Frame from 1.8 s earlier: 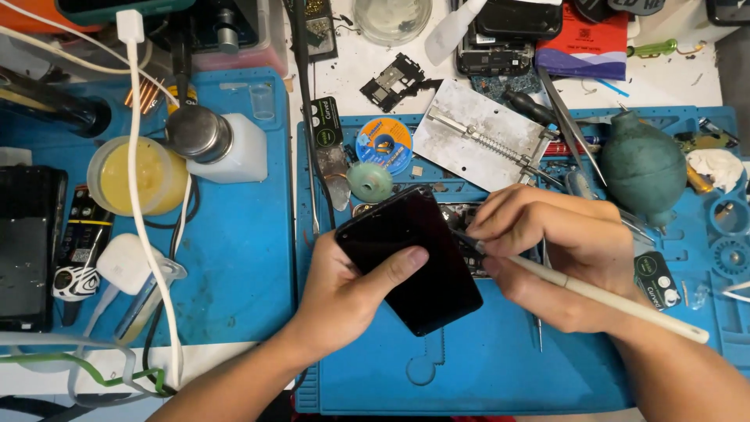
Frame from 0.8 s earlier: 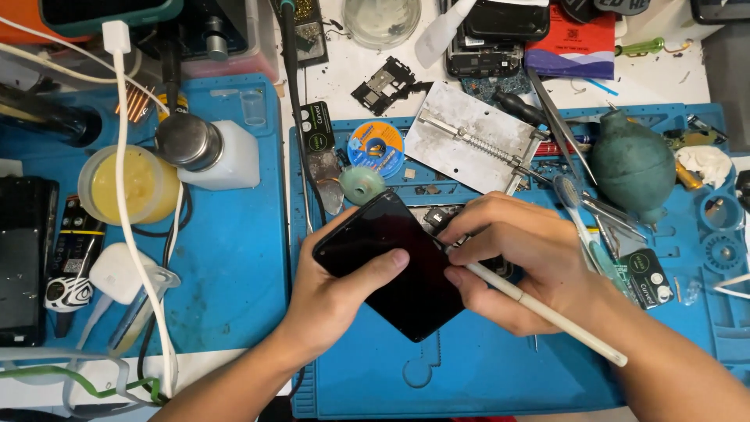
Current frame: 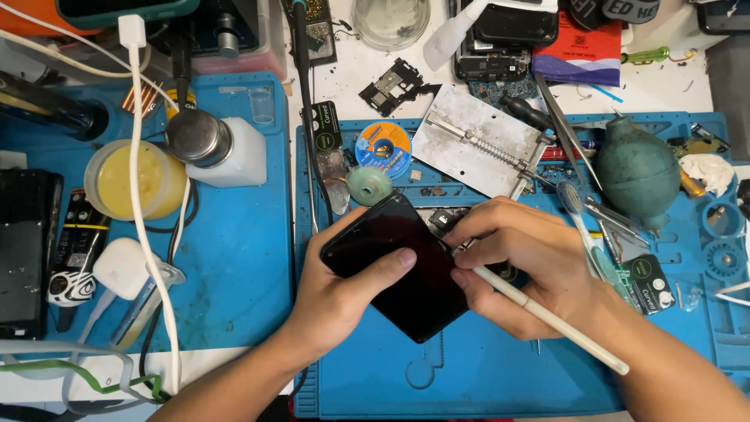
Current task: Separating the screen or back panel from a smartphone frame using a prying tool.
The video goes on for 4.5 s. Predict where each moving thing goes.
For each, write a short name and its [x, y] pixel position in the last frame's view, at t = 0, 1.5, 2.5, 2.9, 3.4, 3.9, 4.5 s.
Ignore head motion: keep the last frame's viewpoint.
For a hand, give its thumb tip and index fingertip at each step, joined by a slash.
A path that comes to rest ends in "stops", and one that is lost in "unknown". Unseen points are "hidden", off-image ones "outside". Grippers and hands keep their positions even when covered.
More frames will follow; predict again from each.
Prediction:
black smartphone screen: [398, 267] [394, 263] [395, 264] [398, 270] [417, 290] [412, 285] [410, 260]
craft knife with cream handle: [539, 311] [515, 324] [514, 324] [513, 329] [543, 320] [568, 281] [577, 250]
left hand: [411, 253]/[412, 236] [409, 249]/[412, 234] [405, 248]/[411, 230] [408, 251]/[412, 240] [428, 268]/[430, 245] [404, 242]/[408, 220] [384, 222]/[394, 194]
right hand: [460, 268]/[461, 265] [443, 281]/[439, 260] [440, 275]/[437, 258] [442, 280]/[438, 262] [463, 261]/[470, 248] [492, 247]/[483, 227] [496, 232]/[482, 218]

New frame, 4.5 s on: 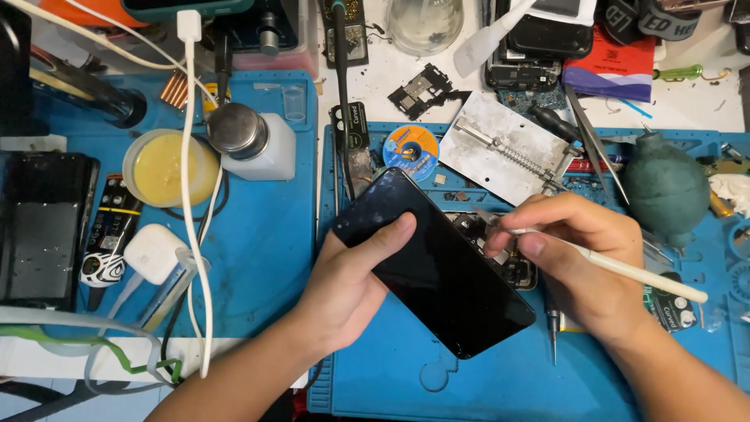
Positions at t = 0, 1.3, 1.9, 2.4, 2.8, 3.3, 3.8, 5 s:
black smartphone screen: [434, 264] [436, 263] [435, 267] [435, 267] [434, 266] [448, 265] [455, 290] [441, 308]
craft knife with cream handle: [605, 263] [576, 308] [579, 329] [588, 349] [589, 350] [659, 346] [669, 239] [736, 142]
left hand: [410, 224]/[419, 197] [437, 250]/[442, 226] [452, 271]/[448, 254] [450, 273]/[446, 256] [448, 267]/[444, 248] [439, 257]/[436, 236] [439, 260]/[440, 241] [440, 294]/[443, 262]
right hand: [522, 240]/[507, 226] [490, 265]/[494, 252] [498, 275]/[507, 272] [502, 278]/[522, 292] [507, 274]/[522, 293] [547, 276]/[556, 294] [609, 197]/[557, 212] outside/[748, 178]

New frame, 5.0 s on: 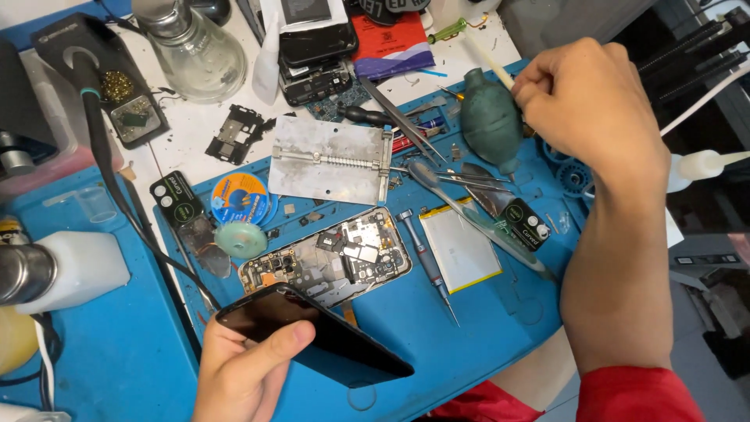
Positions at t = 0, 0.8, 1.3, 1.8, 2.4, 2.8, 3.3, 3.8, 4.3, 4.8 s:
black smartphone screen: [319, 335] [291, 315] [291, 319] [281, 330] [267, 335] [268, 330] [252, 341] [251, 340] [265, 332] [225, 347]
craft knife with cream handle: [502, 75] [471, 93] stops
thin metal pry blade with black 'Curved' label: [507, 207] [507, 207] [517, 229] [597, 209] [313, 156] [317, 175] [368, 214] [343, 187] [315, 317] [256, 373]
left hand: [310, 323]/[308, 289] [274, 296]/[271, 278] [277, 304]/[273, 286] [269, 310]/[269, 292] [240, 300]/[258, 274] [242, 300]/[267, 267] [236, 320]/[258, 268] [229, 318]/[226, 250] [244, 310]/[252, 293] [238, 342]/[261, 324]
right hand: [548, 97]/[518, 102] [511, 227]/[511, 203] [531, 244]/[518, 202] [632, 339]/[584, 181] [320, 158]/[309, 157] [326, 224]/[316, 167] [330, 260]/[343, 235] [312, 252]/[313, 246] [331, 253]/[317, 261] [292, 318]/[271, 317]

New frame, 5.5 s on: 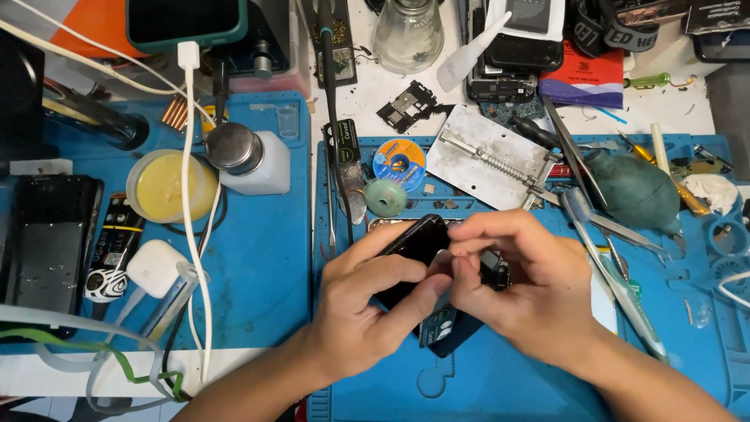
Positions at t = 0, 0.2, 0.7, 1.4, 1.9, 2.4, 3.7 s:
black smartphone screen: [431, 279] [427, 281] [434, 291] [428, 285] [441, 293] [453, 294] [444, 295]
right hand: [452, 262]/[459, 233] [451, 259]/[461, 262] [470, 240]/[481, 251] [456, 255]/[464, 249] [596, 172]/[575, 178] [653, 100]/[680, 85] [449, 308]/[423, 231]

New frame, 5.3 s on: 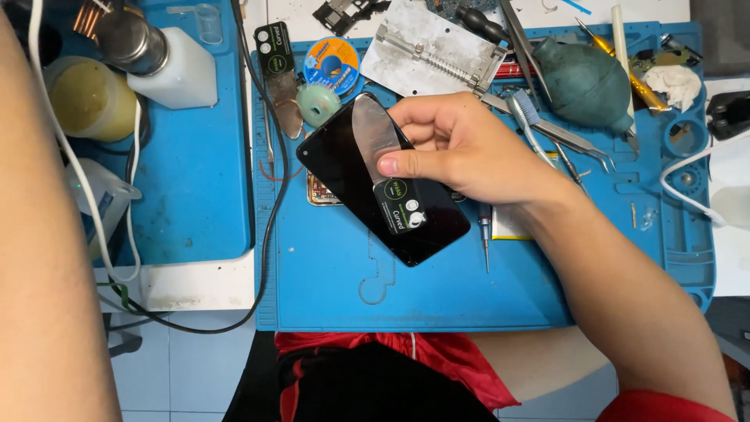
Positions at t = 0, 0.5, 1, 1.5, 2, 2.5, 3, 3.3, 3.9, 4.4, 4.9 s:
black smartphone screen: [380, 182] [379, 180] [392, 162] [369, 167] [353, 177] [354, 179] [355, 174] [350, 173] [350, 173] [350, 171] [338, 170]
thin metal pry blade with black 'Curved' label: [388, 165] [388, 159] [409, 137] [403, 132] [483, 90] [481, 9] [486, 74] [486, 76] [492, 92] [447, 129] [486, 97]
right hand: [381, 170]/[365, 149] [382, 165]/[370, 148] [406, 134]/[389, 103] [404, 130]/[395, 145] [487, 67]/outside [459, 84]/[438, 76] [404, 130]/[416, 126] [403, 125]/[409, 127] [405, 124]/[409, 123] [400, 140]/[418, 143] [398, 135]/[407, 122]

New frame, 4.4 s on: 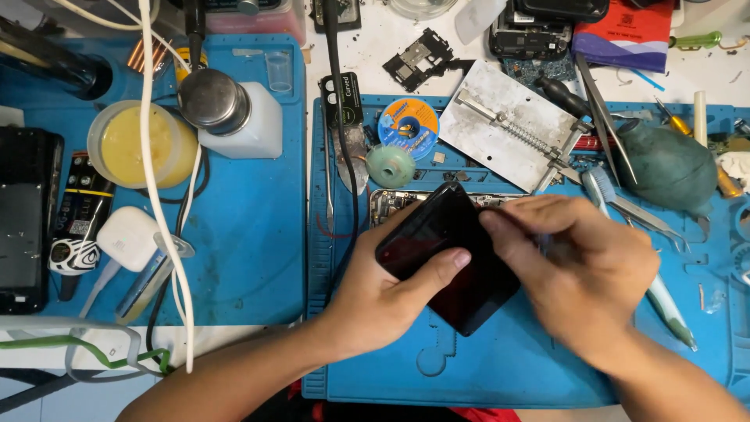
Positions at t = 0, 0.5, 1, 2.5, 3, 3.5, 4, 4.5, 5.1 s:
black smartphone screen: [449, 258] [440, 259] [444, 266] [444, 256] [441, 259] [429, 257] [414, 255] [408, 276] [404, 266]
thin metal pry blade with black 'Curved' label: [551, 218] [599, 191] [596, 182] [606, 268] [626, 226] [605, 215] [581, 201] [536, 301] [480, 263]
left hand: [463, 252]/[466, 226] [455, 249]/[464, 229] [458, 253]/[463, 232] [468, 254]/[470, 235] [463, 253]/[472, 230] [452, 237]/[452, 198] [436, 217]/[418, 174] [455, 240]/[451, 217] [443, 234]/[442, 184]
right hand: [491, 219]/[517, 228] [489, 213]/[497, 199] [494, 222]/[498, 229] [501, 222]/[515, 214] [505, 216]/[515, 210] [497, 214]/[497, 211] [487, 227]/[482, 205] [514, 290]/[479, 266] [470, 247]/[460, 270]

